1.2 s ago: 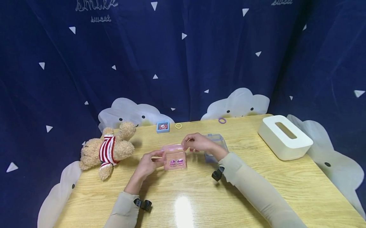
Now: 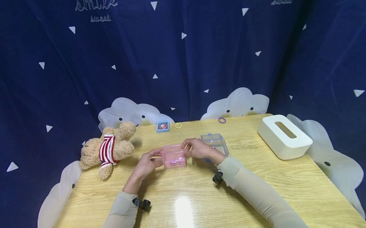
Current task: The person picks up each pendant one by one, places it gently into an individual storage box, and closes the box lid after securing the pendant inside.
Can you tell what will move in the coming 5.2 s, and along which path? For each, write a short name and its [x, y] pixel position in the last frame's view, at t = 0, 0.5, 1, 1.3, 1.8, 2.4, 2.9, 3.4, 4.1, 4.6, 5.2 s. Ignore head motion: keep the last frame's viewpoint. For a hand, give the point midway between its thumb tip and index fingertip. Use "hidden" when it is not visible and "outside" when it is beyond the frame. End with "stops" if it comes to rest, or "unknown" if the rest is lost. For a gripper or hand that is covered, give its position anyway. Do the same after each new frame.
left hand: [165, 155] [164, 153] [168, 147] [180, 146] [199, 148] [208, 150] stops
right hand: [184, 152] [188, 148] [201, 139] [210, 135] [220, 133] [224, 134] [223, 135] [223, 135] [225, 132] [226, 131] [226, 140]

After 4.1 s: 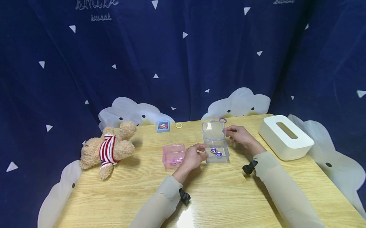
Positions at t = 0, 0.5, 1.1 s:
right hand: [226, 132] [227, 132] [226, 141]

